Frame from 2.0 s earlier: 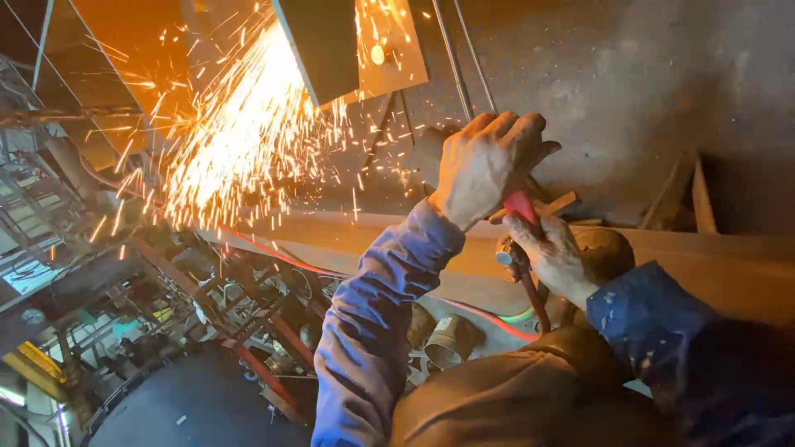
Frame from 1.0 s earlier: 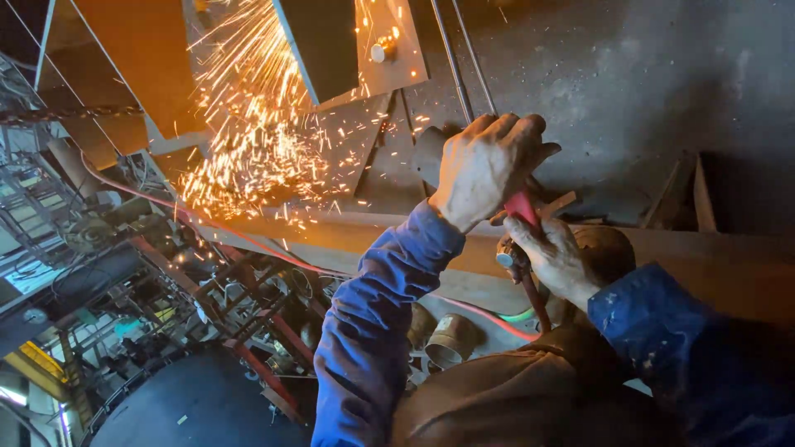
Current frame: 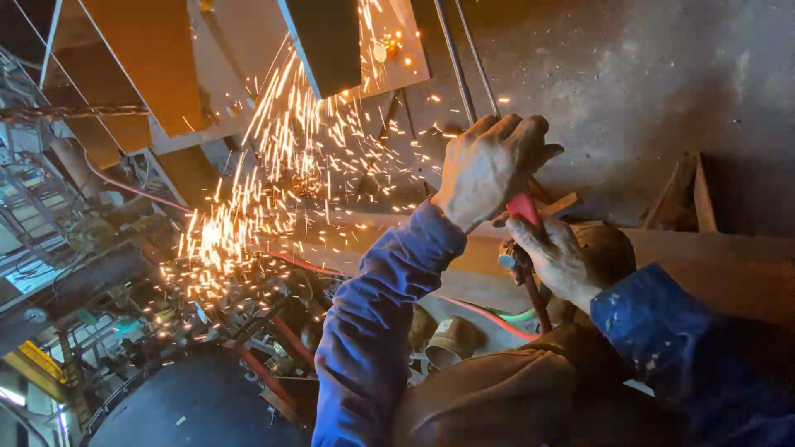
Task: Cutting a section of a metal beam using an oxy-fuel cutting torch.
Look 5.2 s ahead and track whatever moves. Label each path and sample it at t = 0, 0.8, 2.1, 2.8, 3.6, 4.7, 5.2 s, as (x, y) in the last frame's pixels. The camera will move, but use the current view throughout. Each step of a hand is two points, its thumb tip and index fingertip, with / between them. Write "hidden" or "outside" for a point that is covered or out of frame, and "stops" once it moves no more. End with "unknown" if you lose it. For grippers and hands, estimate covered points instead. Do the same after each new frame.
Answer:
left hand: (554, 149)/(534, 134) (557, 152)/(534, 135) (556, 155)/(531, 140) (556, 157)/(530, 145) (557, 160)/(530, 146) stops
right hand: (514, 225)/(503, 229) (514, 225)/(498, 227) (513, 228)/(498, 229) (513, 230)/(498, 233) (514, 233)/(511, 244) stops

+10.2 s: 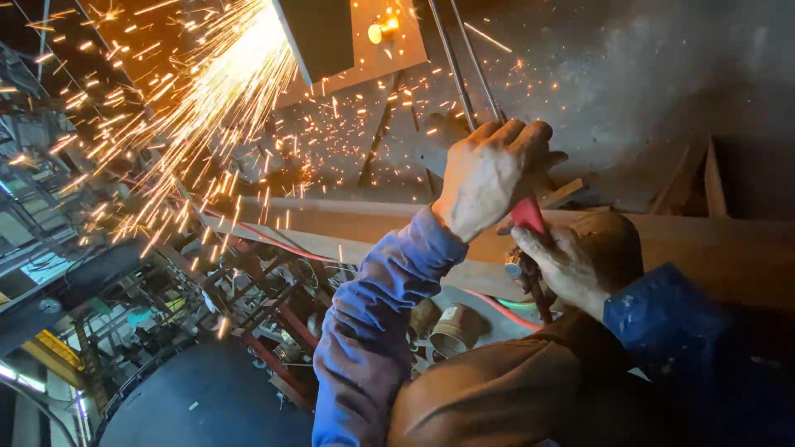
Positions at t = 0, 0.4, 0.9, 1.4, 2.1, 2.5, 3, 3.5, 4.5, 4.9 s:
left hand: (550, 157)/(534, 144) (545, 156)/(538, 141) (549, 164)/(536, 151) (554, 162)/(534, 145) (541, 163)/(542, 138) (566, 163)/(537, 150) (562, 163)/(542, 145) stops
right hand: (520, 237)/(518, 254) (519, 233)/(508, 240) (521, 237)/(507, 248) (520, 238)/(506, 239) (520, 236)/(512, 247) (522, 237)/(515, 247) (523, 239)/(511, 244) (523, 239)/(510, 242) (524, 240)/(519, 256) (523, 243)/(522, 256)

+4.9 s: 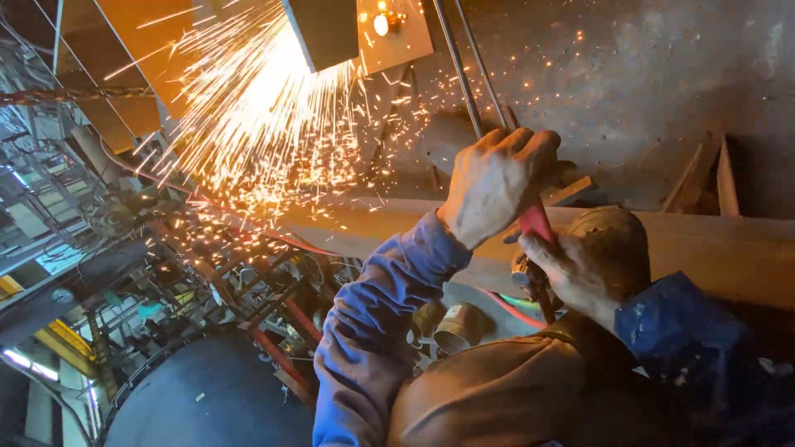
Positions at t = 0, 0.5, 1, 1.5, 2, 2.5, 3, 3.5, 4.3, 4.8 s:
right hand: (527, 243)/(525, 255) (528, 244)/(525, 258) (530, 249)/(528, 262) (527, 242)/(524, 259) (527, 245)/(519, 259) (529, 247)/(517, 257) (526, 257)/(543, 265) (530, 248)/(524, 265) stops

